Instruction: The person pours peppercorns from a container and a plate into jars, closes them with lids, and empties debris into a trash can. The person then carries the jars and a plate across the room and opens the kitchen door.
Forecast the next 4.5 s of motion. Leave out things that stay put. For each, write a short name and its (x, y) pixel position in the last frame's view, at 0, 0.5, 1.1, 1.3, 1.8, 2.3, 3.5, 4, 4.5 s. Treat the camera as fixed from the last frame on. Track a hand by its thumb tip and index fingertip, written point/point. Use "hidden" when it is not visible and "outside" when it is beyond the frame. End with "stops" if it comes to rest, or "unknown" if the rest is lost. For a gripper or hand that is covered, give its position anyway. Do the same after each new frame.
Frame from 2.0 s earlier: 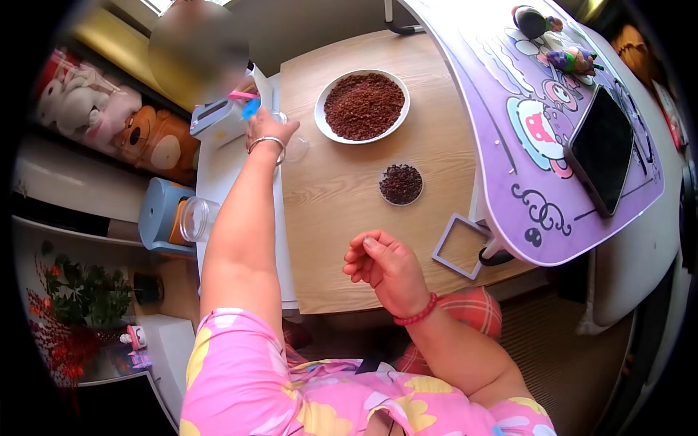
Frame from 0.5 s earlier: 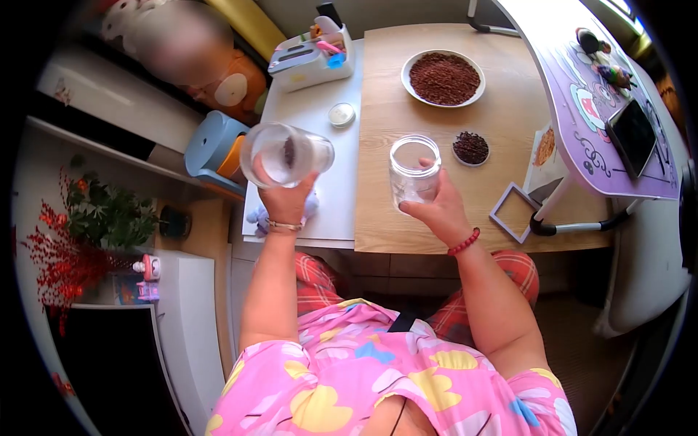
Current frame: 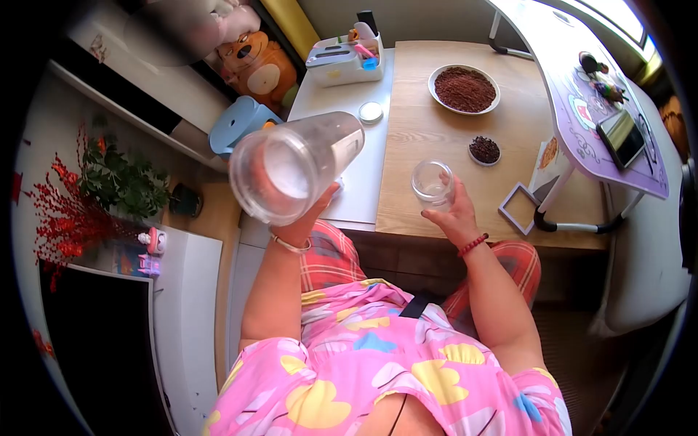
tall clear plastic jar with label: (303, 161) (310, 201) (300, 195) (278, 187) (266, 191) (269, 184) (302, 183) (321, 197) (329, 197)
small clear jar: (433, 185) (433, 201) (435, 201) (438, 193) (428, 189) (433, 184) stops
left hand: (342, 187)/(264, 146) (320, 205)/(285, 153) (271, 203)/(281, 157) (233, 188)/(278, 138) (245, 171)/(295, 136) (244, 169)/(291, 137) (249, 173)/(323, 143) (274, 181)/(344, 164) (298, 179)/(352, 166)
right hand: (424, 214)/(445, 172) (427, 216)/(449, 178) (424, 210)/(452, 176) (421, 218)/(447, 179) (422, 211)/(441, 176) (433, 205)/(460, 174) (446, 203)/(468, 176) (451, 198)/(463, 179) (456, 193)/(458, 182)

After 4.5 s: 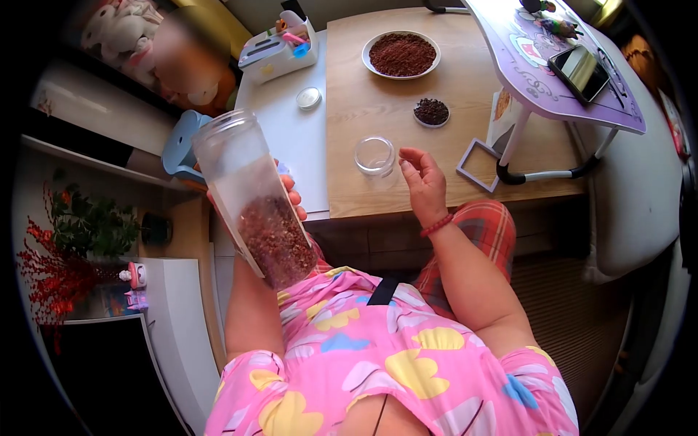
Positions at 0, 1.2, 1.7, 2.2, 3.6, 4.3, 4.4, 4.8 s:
tall clear plastic jar with label: (256, 198) (216, 183) (239, 158) (223, 151) (239, 162) (253, 170) (253, 173) (263, 166)
small clear jar: (374, 158) (374, 158) (372, 163) (368, 142) stops
round silver jar lid: (309, 99) (309, 99) (309, 99) (309, 99) (264, 99) (233, 107) (230, 115) (276, 63)
left hand: (222, 188)/(272, 161) (178, 209)/(214, 158) (200, 166)/(238, 134) (189, 164)/(224, 127) (206, 164)/(250, 143) (221, 166)/(265, 149) (219, 169)/(268, 150) (225, 159)/(271, 142)
right hand: (401, 164)/(401, 152) (402, 166)/(404, 152) (379, 193)/(394, 155) (391, 180)/(402, 169) (258, 94)/(260, 89) (224, 110)/(234, 90) (222, 121)/(229, 96) (274, 61)/(279, 39)

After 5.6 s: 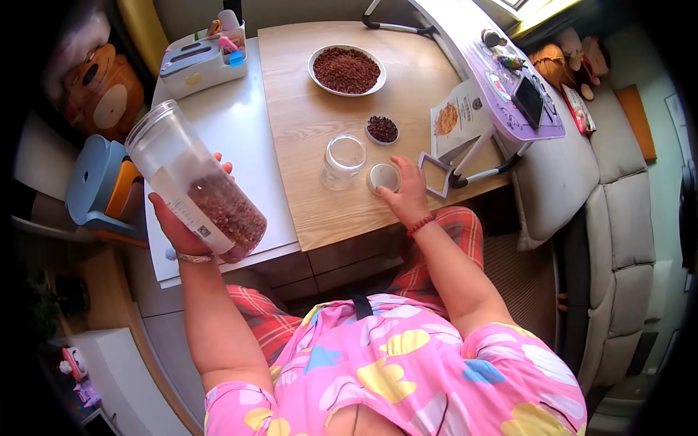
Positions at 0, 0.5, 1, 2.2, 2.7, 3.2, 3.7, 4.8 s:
tall clear plastic jar with label: (196, 181) (214, 175) (208, 152) (268, 170) (247, 114) (219, 156) (237, 145) (294, 80)
small clear jar: (342, 162) (342, 162) (342, 162) (342, 162) (342, 162) (342, 162) (338, 162) (328, 144)
left hand: (146, 196)/(199, 150) (170, 183)/(200, 159) (178, 195)/(204, 145) (233, 221)/(261, 175) (213, 163)/(245, 155) (193, 157)/(219, 141) (208, 145)/(236, 128) (282, 90)/(294, 86)
right hand: (382, 187)/(392, 160) (273, 248)/(274, 167) (239, 227)/(258, 149) (304, 108)/(292, 69) (283, 101)/(324, 66) (266, 181)/(292, 108) (338, 177)/(349, 129) (327, 92)/(317, 91)

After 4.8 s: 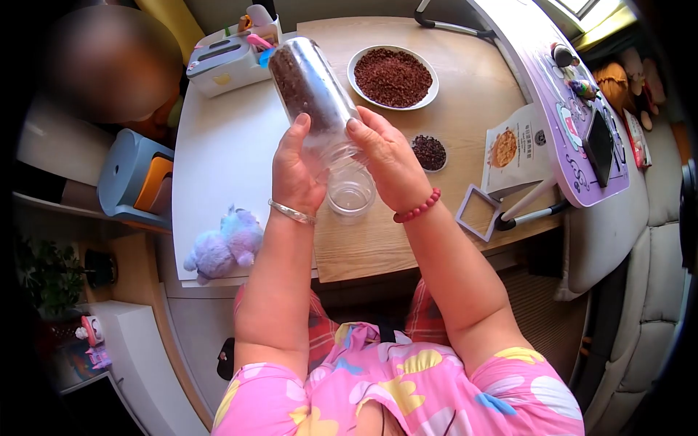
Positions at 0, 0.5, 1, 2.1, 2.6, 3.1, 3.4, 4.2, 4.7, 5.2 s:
tall clear plastic jar with label: (315, 100) (316, 100) (321, 96) (326, 110) (327, 111) (328, 112) stops
left hand: (298, 115)/(317, 105) (291, 109)/(318, 99) (291, 116)/(317, 102) (287, 127)/(315, 109) (292, 126)/(317, 114) (292, 125)/(319, 113) (290, 126)/(318, 115) (287, 128)/(312, 108) (285, 131)/(317, 110) (291, 135)/(317, 114)
right hand: (351, 122)/(347, 112) (353, 122)/(351, 107) (372, 125)/(358, 109) unknown

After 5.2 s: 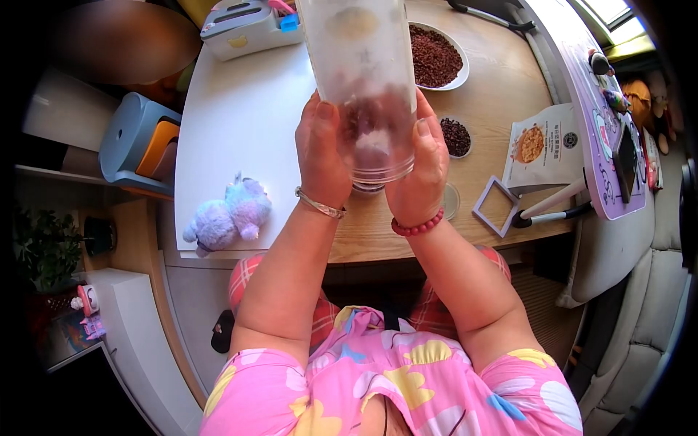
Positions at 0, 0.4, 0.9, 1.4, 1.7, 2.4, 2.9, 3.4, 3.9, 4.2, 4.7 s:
tall clear plastic jar with label: (363, 83) (364, 82) (365, 79) (362, 76) (358, 71) (358, 69) (317, 59) (254, 100) (265, 117) (265, 119) (266, 122)
small clear jar: (369, 179) (369, 179) (369, 179) (369, 179) (369, 179) (369, 179) (369, 179) (369, 179) (356, 162) (356, 156) (361, 146)
left hand: (318, 99)/(346, 81) (319, 106)/(342, 77) (321, 119)/(335, 77) (315, 125)/(335, 79) (321, 130)/(333, 83) (343, 141)/(331, 79) (309, 121)/(306, 65) (221, 113)/(263, 95) (235, 125)/(275, 110) stops
right hand: (426, 120)/(405, 85) (429, 123)/(408, 90) (433, 124)/(405, 90) (433, 127)/(405, 92) (432, 128)/(407, 90) (429, 127)/(413, 65) (460, 103)/(445, 44) (383, 205)/(381, 121) (366, 181)/(364, 130) (363, 178)/(364, 125) (362, 169)/(376, 118)

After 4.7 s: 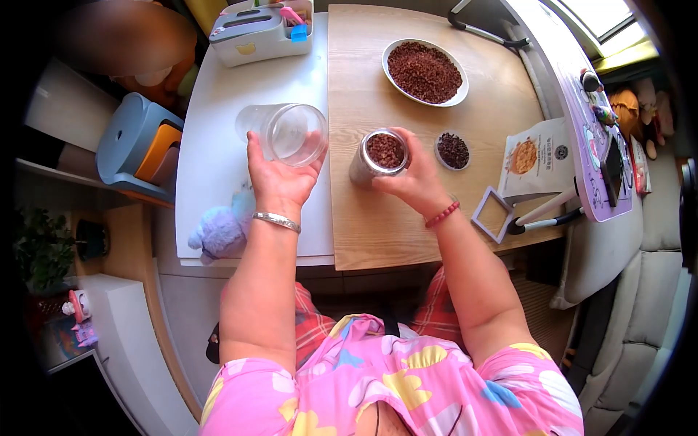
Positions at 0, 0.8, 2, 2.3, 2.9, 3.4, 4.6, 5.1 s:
tall clear plastic jar with label: (281, 131) (287, 122) (388, 204) (388, 189) (381, 173) (384, 165) (409, 207) (409, 207)
small clear jar: (378, 158) (350, 85) (350, 85) (350, 85) (350, 85) (350, 85) hidden hidden
white plate of peppercorns: (425, 73) (425, 73) (425, 73) (425, 73) (425, 71) (431, 64) (436, 34) (384, 35)
left hand: (250, 131)/(288, 124) (253, 124)/(292, 118) (396, 227)/(370, 153) (402, 235)/(367, 152) (398, 229)/(359, 145) (399, 224)/(355, 133) (263, 78)/(336, 59) (268, 56)/(308, 36)
right hand: (375, 179)/(388, 132) (343, 90)/(381, 51) (441, 150)/(436, 102) (418, 107)/(410, 115) (422, 96)/(421, 99) (433, 99)/(432, 91) (493, 113)/(474, 94) (477, 85)/(442, 83)

